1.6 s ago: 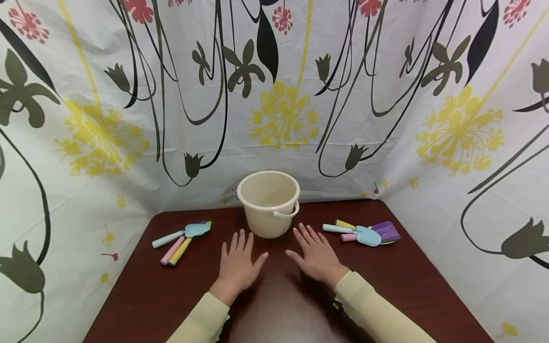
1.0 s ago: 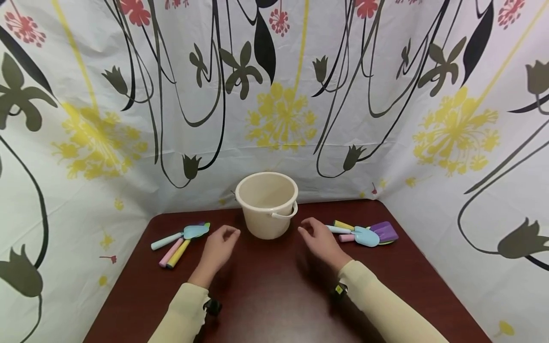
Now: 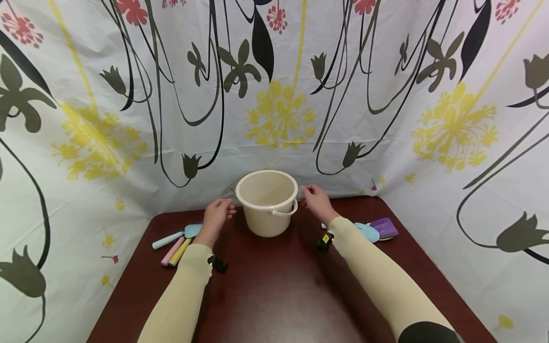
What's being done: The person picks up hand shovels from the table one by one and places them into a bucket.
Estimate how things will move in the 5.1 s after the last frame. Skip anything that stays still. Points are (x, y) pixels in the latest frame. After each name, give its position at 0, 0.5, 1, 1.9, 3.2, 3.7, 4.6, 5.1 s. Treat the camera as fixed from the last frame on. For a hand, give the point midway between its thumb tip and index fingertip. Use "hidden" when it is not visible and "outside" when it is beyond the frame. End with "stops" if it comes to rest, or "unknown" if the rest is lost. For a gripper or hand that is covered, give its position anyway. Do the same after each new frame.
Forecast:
cream plastic bucket: (267, 203) (267, 203) (266, 203) (267, 203) (268, 220) (270, 228) (273, 241) (274, 243)
left hand: (236, 201) (238, 192) (241, 189) (244, 190) (242, 205) (242, 214) (242, 227) (242, 228)
right hand: (306, 189) (301, 180) (299, 182) (299, 185) (303, 198) (306, 206) (308, 218) (310, 221)

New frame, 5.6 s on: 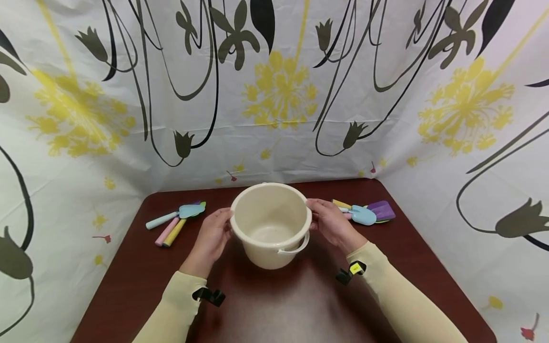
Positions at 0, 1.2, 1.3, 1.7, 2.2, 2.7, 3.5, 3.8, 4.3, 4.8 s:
light blue hand shovel: (353, 212) (353, 212) (353, 212) (353, 212) (353, 212) (354, 215) (354, 216) (355, 215) (360, 212) (364, 204)
right hand: (309, 202) (332, 201) (332, 201) (327, 203) (326, 205) (326, 206) (328, 211) (328, 209) (330, 203) (334, 189)

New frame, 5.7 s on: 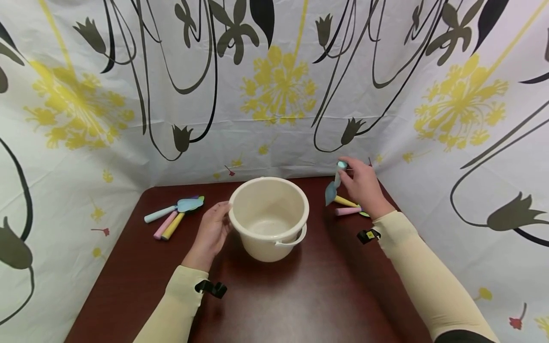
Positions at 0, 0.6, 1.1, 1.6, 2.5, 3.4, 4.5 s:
light blue hand shovel: (335, 183) (338, 178) (341, 171) (337, 164) (310, 180) (280, 209) (269, 220)
right hand: (344, 165) (351, 158) (358, 150) (358, 142) (331, 158) (288, 189) (274, 208)

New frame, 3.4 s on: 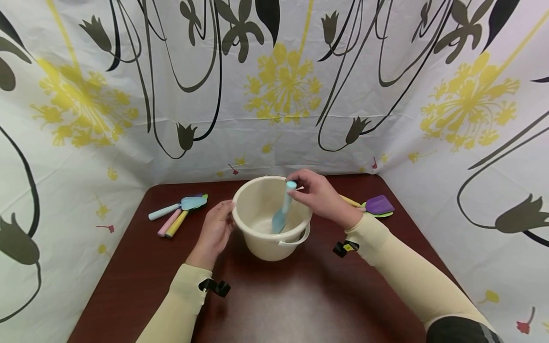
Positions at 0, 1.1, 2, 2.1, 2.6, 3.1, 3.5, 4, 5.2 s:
light blue hand shovel: (284, 209) (272, 219) (280, 222) (281, 221) (282, 224) (281, 225) (282, 226) (283, 226) (283, 221)
right hand: (292, 188) (278, 208) (289, 214) (291, 215) (296, 217) (300, 215) (302, 215) (300, 214) (310, 196)

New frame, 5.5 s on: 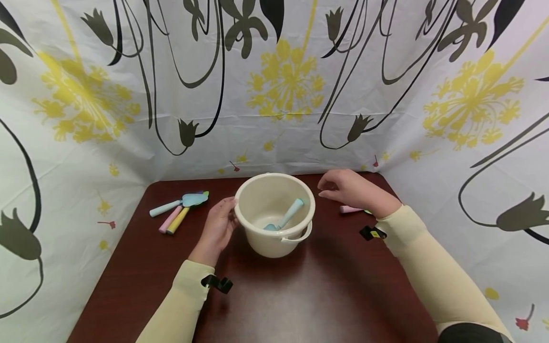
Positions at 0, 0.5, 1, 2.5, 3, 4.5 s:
purple shovel with pink handle: (352, 209) (352, 209) (352, 209) (379, 202) (379, 202) (384, 203)
right hand: (325, 193) (342, 202) (345, 207) (347, 210) (346, 209) (343, 199)

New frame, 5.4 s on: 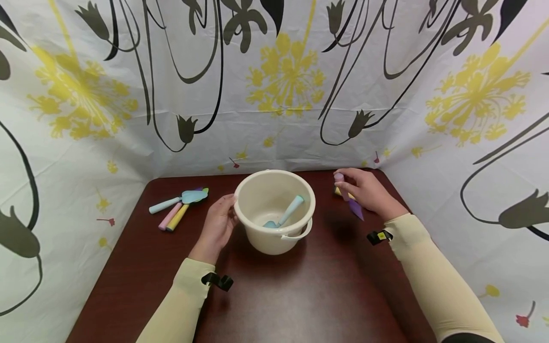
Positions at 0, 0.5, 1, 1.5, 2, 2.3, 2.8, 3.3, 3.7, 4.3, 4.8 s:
purple shovel with pink handle: (350, 199) (341, 192) (341, 184) (343, 169) (340, 162) (332, 162) (313, 170) (294, 178) (284, 184) (271, 198) (266, 205)
right hand: (341, 180) (342, 173) (349, 161) (361, 149) (366, 140) (359, 139) (337, 145) (311, 155) (300, 163) (281, 178) (272, 188)

